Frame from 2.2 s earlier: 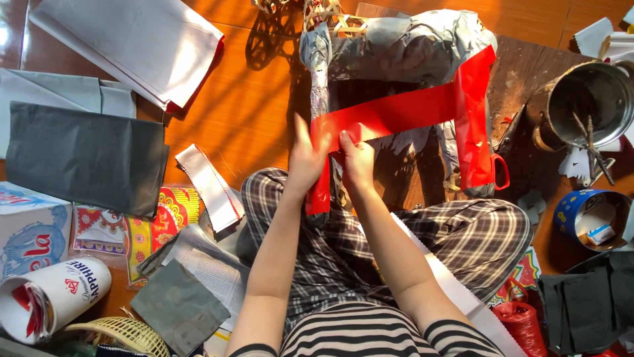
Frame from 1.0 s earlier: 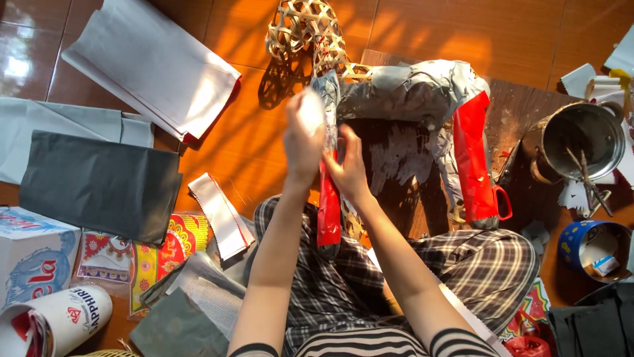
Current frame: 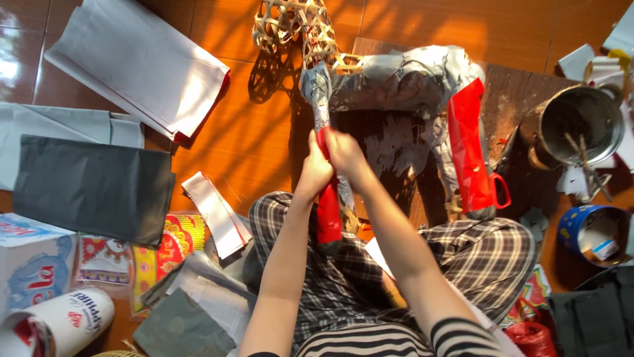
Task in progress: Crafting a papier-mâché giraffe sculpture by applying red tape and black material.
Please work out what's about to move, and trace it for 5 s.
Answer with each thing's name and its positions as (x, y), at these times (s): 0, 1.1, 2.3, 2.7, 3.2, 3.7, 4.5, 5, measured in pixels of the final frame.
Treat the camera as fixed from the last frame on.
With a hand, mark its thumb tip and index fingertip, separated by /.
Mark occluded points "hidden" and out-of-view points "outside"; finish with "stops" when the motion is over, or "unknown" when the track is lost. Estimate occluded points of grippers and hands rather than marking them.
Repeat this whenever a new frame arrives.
papier-mâché giraffe sculpture: (388, 83) (400, 80) (405, 79) (404, 78) (408, 75) (410, 75) (402, 73) (406, 61)
red paper strip: (324, 142) (325, 131) (339, 126) (341, 124) (347, 121) (350, 116) (345, 115) (349, 111)
wooden glue stick: (586, 164) (601, 150) (375, 140) (351, 152) (379, 161) (474, 168) (606, 178) (606, 178)
left hand: (338, 159)/(318, 135) (323, 131)/(322, 116) (326, 130)/(326, 115) (319, 125)/(324, 112) (306, 130)/(328, 116) (304, 124)/(338, 108) (351, 131)/(336, 114) (356, 130)/(339, 113)
right hand: (326, 135)/(325, 148) (599, 160)/(600, 164) (414, 173)/(406, 157) (387, 175)/(376, 163) (408, 183)/(398, 169) (584, 137)/(593, 125) (349, 113)/(357, 119) (350, 87)/(346, 99)

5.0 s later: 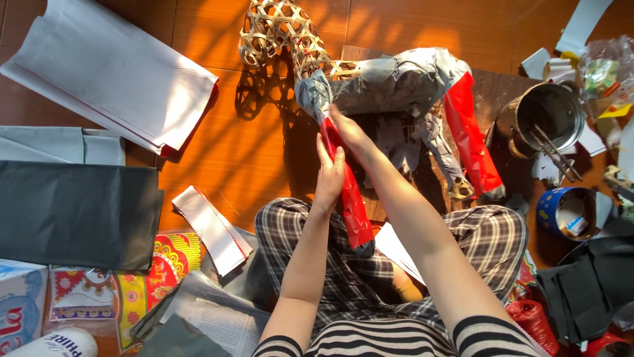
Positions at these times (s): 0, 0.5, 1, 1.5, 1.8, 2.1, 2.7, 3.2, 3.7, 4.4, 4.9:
papier-mâché giraffe sculpture: (378, 85) (376, 92) (374, 98) (403, 87) (336, 98) (326, 143) (315, 123) (315, 123) (315, 123) (315, 123) (294, 121)
red paper strip: (329, 133) (328, 140) (316, 136) (373, 93) hidden hidden hidden hidden hidden hidden hidden
black paper square: hidden hidden hidden hidden outside outside outside outside (438, 276) (411, 256) (406, 257)
left hand: (342, 149)/(321, 134) (322, 141)/(306, 134) (334, 150)/(310, 137) (333, 216)/(328, 203) (328, 234)/(343, 221) (368, 217)/(359, 204) (341, 258)/(341, 241) (366, 252)/(367, 240) (381, 246)/(370, 222) (345, 220)/(342, 206) (356, 190)/(348, 184)
right hand: (328, 110)/(324, 122) (352, 154)/(333, 165) (334, 228)/(337, 200) (410, 192)/(390, 184) (469, 236)/(465, 225) (556, 288)/(555, 293) (581, 294)/(584, 291) (562, 279)/(566, 274) (417, 240)/(420, 219) (413, 241)/(416, 223) (407, 233)/(410, 215)

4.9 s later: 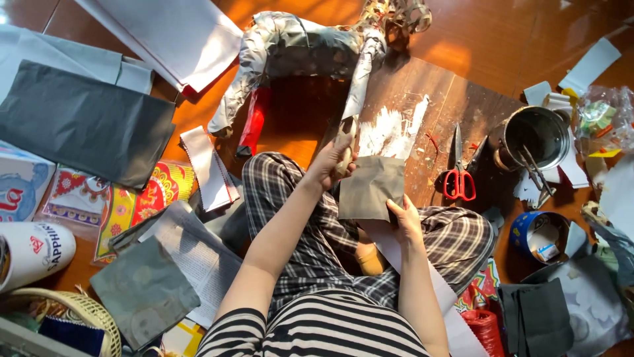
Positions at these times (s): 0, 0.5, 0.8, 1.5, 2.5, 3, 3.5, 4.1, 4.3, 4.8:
black paper square: (372, 187) (370, 187) (371, 184) (401, 164) stops
red-handled scissors: (459, 169) (459, 169) (459, 169) (459, 169) (461, 157) (472, 156) (389, 213) (370, 213) (367, 209) (367, 197)
left hand: (348, 136)/(345, 137) (330, 127)/(348, 141) (324, 156)/(326, 155) (339, 155)/(340, 156) (341, 153)/(343, 154) (344, 154)/(347, 158) (350, 150)/(352, 151) (355, 155)/(354, 155) (355, 156)/(353, 154) (359, 165)/(358, 166)
right hand: (388, 199)/(397, 186) (386, 198)/(395, 187) (389, 199)/(397, 187) (402, 186)/(432, 168) (452, 172)/(466, 158) (468, 175)/(482, 155) (388, 230)/(387, 227) (362, 234)/(372, 213) (356, 228)/(368, 209) (353, 211)/(369, 198)

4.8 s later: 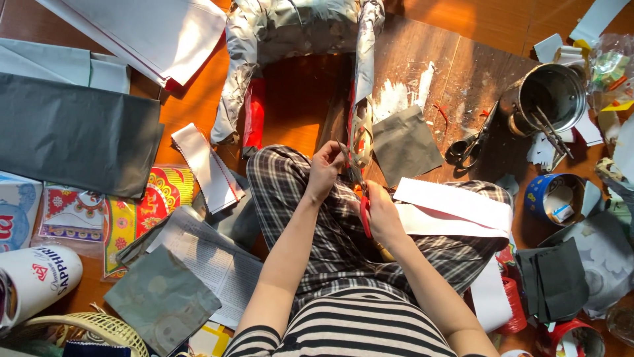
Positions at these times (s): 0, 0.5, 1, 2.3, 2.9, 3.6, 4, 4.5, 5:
papier-mâché giraffe sculpture: (305, 26) (305, 26) (305, 26) (306, 28) (306, 21) (298, 50) (298, 50) (304, 54) (303, 45)
black paper square: (405, 145) (405, 145) (405, 145) (406, 146) (428, 139) (339, 173) (340, 175) (338, 161) (341, 154)
red-handled scissors: (361, 188) (359, 182) (435, 211) (479, 144) stops
left hand: (349, 152)/(348, 153) (349, 153)/(349, 152) (245, 187)/(243, 178) (334, 164)/(331, 161) (332, 129)/(340, 133) (295, 182)/(311, 178) (308, 180)/(321, 183) (307, 175)/(335, 181) (339, 176)/(325, 167)
right hand: (347, 202)/(363, 185) (351, 188)/(359, 180) (430, 206)/(426, 195) (416, 161)/(425, 154) (432, 154)/(446, 130) (356, 186)/(366, 159) (370, 192)/(381, 161) (349, 189)/(349, 183) (345, 159)/(347, 160)

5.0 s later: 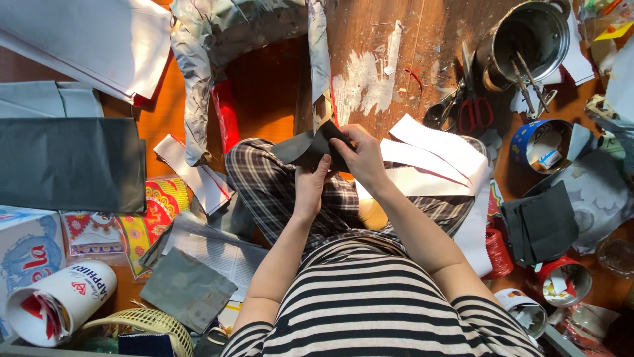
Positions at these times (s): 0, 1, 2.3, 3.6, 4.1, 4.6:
papier-mâché giraffe sculpture: (256, 20) (262, 23) (257, 16) (252, 9) (253, 12) (284, 7)
black paper square: (315, 147) (327, 145) (334, 144) (323, 143) (318, 147) (320, 154)
red paper strip with white backing: hidden (438, 140) (438, 140) (438, 140) (460, 147) (485, 93)
left hand: (330, 157)/(315, 146) (338, 128)/(303, 100) (344, 126)/(317, 107) (336, 124)/(323, 119) (333, 128)/(324, 126) (341, 140)/(331, 135)
right hand: (329, 141)/(333, 141) (329, 130)/(331, 119) (331, 136)/(336, 138) (333, 136)/(330, 132) (384, 130)/(391, 119) (481, 73)/(480, 71)

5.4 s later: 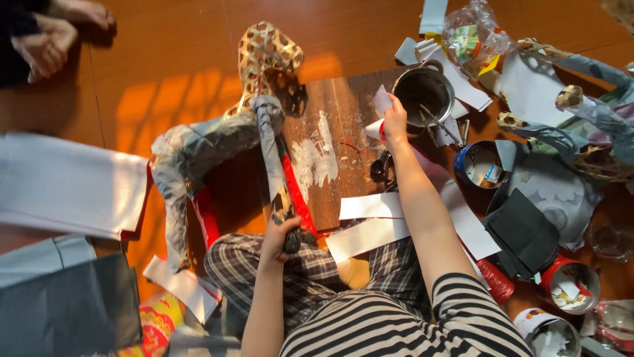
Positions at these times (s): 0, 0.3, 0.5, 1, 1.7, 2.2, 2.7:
black paper square: (289, 233) (294, 220) (289, 231) (298, 245) (298, 245) hidden hidden
red paper strip with white backing: (426, 169) (356, 185) (316, 219) (311, 214) (336, 207) (338, 204) (332, 196)
left hand: (299, 217)/(290, 207) (286, 198)/(290, 200) (253, 202)/(260, 198) (270, 230)/(273, 232) (275, 229)/(278, 232) (304, 221)/(287, 214) (292, 215)/(289, 212)
right hand: (386, 111)/(384, 95) (327, 181)/(320, 161) (287, 220)/(273, 212) (302, 244)/(297, 241) (311, 218)/(320, 221) (314, 222)/(319, 227) (290, 219)/(303, 199)

